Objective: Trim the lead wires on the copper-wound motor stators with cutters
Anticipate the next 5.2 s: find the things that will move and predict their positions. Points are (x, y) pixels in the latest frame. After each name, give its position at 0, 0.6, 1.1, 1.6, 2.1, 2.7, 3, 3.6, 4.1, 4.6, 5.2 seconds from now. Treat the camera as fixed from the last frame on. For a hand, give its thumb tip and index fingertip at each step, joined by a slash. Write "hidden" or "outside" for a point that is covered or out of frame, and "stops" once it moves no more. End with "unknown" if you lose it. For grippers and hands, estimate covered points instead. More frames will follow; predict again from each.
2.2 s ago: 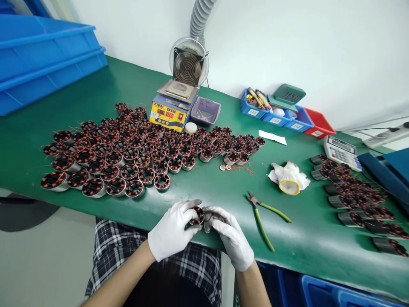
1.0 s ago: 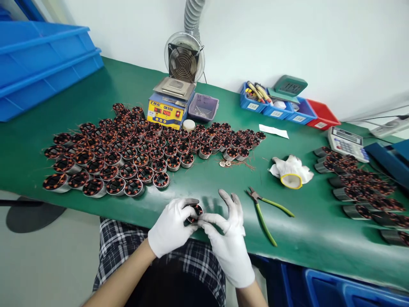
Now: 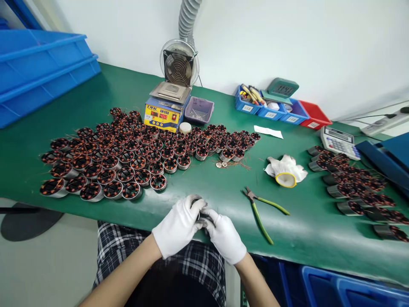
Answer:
copper-wound motor stator: (201, 215) (199, 214) (191, 215) (190, 239) (193, 233) (186, 210) (186, 211) (185, 211) (184, 211) (188, 214) (187, 213)
left hand: (198, 220)/(203, 205) (200, 217)/(201, 220) (192, 229)/(195, 205) (194, 237)/(199, 216) (191, 238)/(200, 213) (180, 218)/(187, 200) (178, 218)/(189, 213) (177, 216)/(185, 213) (183, 217)/(189, 200) (191, 223)/(195, 206) (177, 216)/(194, 207)
right hand: (204, 219)/(197, 214) (230, 213)/(229, 207) (208, 216)/(199, 212) (206, 226)/(208, 236) (208, 231)/(207, 231) (193, 211)/(192, 215) (191, 214)/(189, 218) (199, 220)/(188, 213) (194, 211)/(188, 214) (200, 210)/(201, 215) (196, 207)/(195, 215)

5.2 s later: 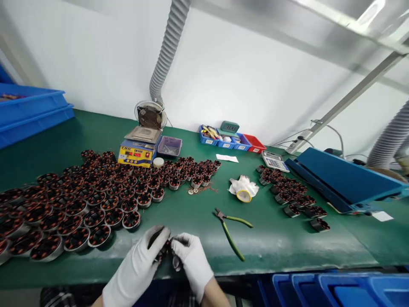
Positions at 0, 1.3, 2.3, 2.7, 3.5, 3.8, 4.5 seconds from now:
green-handled cutters: (228, 224) (213, 244) (189, 270) (188, 260) (240, 221) (222, 215) (212, 211)
copper-wound motor stator: (162, 247) (169, 251) hidden hidden (212, 237) hidden hidden
left hand: (152, 254)/(169, 239) (173, 247)/(174, 254) (171, 248)/(173, 251) (168, 245)/(170, 248) (203, 259)/(207, 244) (210, 268)/(213, 248) (150, 249)/(161, 232)
right hand: (170, 237)/(170, 248) (209, 249)/(209, 241) (184, 280)/(185, 287) (181, 266)/(185, 271) (225, 220)/(219, 216) (214, 216)/(217, 215) (176, 240)/(177, 228)

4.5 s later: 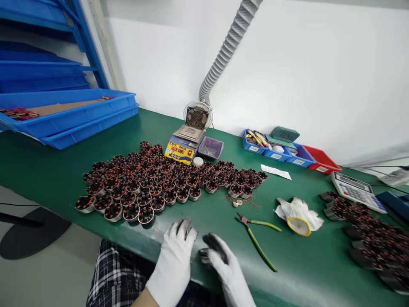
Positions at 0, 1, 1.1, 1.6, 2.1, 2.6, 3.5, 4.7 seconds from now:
copper-wound motor stator: hidden (197, 251) (198, 250) (197, 254) (196, 253) (195, 254) (202, 260) (194, 255)
left hand: (182, 244)/(194, 231) (190, 265)/(198, 228) (190, 260)/(198, 228) (199, 264)/(198, 240) (197, 265)/(199, 236) (199, 270)/(197, 242) (202, 260)/(204, 255) (197, 277)/(198, 241)
right hand: (210, 246)/(209, 233) (215, 245)/(217, 234) (200, 248)/(201, 238) (217, 237)/(218, 239) (198, 242)/(200, 243) (234, 245)/(234, 242) (207, 258)/(204, 265) (213, 253)/(203, 249)

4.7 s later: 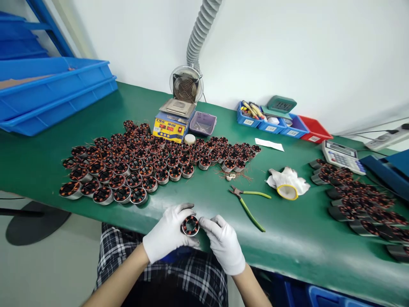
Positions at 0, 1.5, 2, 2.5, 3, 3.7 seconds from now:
green-handled cutters: (244, 200) (244, 200) (244, 200) (243, 197) (243, 199) (217, 246)
copper-wound motor stator: (190, 226) (182, 240) (188, 224) (195, 220) hidden hidden
left hand: (194, 243)/(194, 214) (190, 251)/(196, 229) (189, 235)/(194, 214) (197, 226)/(201, 221) (200, 220)/(199, 224) (198, 220)/(201, 224)
right hand: (208, 223)/(198, 220) (197, 226)/(199, 236) (201, 222)/(198, 227) (240, 204)/(252, 191) (236, 201)/(246, 196) (211, 251)/(211, 255)

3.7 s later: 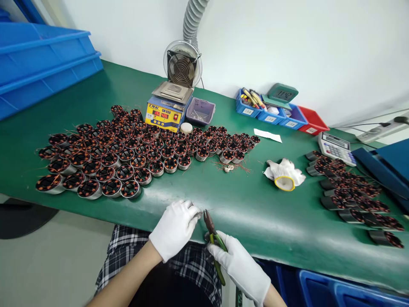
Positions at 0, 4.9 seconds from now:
green-handled cutters: (215, 239) (227, 188)
copper-wound motor stator: (130, 189) (139, 194)
right hand: (209, 243)/(208, 247) (137, 203)/(142, 195)

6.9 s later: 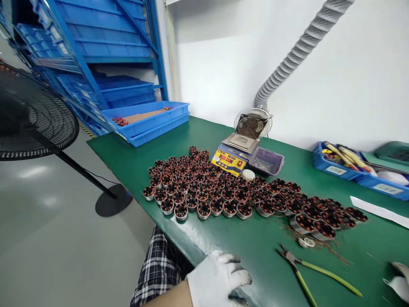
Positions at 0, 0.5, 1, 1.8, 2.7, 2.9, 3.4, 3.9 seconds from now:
green-handled cutters: (303, 271) (303, 271) (291, 260) stops
copper-wound motor stator: (181, 211) (204, 233) (234, 262) (243, 278) hidden hidden hidden hidden
left hand: outside/(248, 281) (191, 226)/(188, 212) (224, 269)/(238, 264) (230, 275)/(243, 262) (256, 302)/(259, 280) (255, 288)/(259, 280) (239, 270)/(247, 275) (203, 230)/(203, 210)

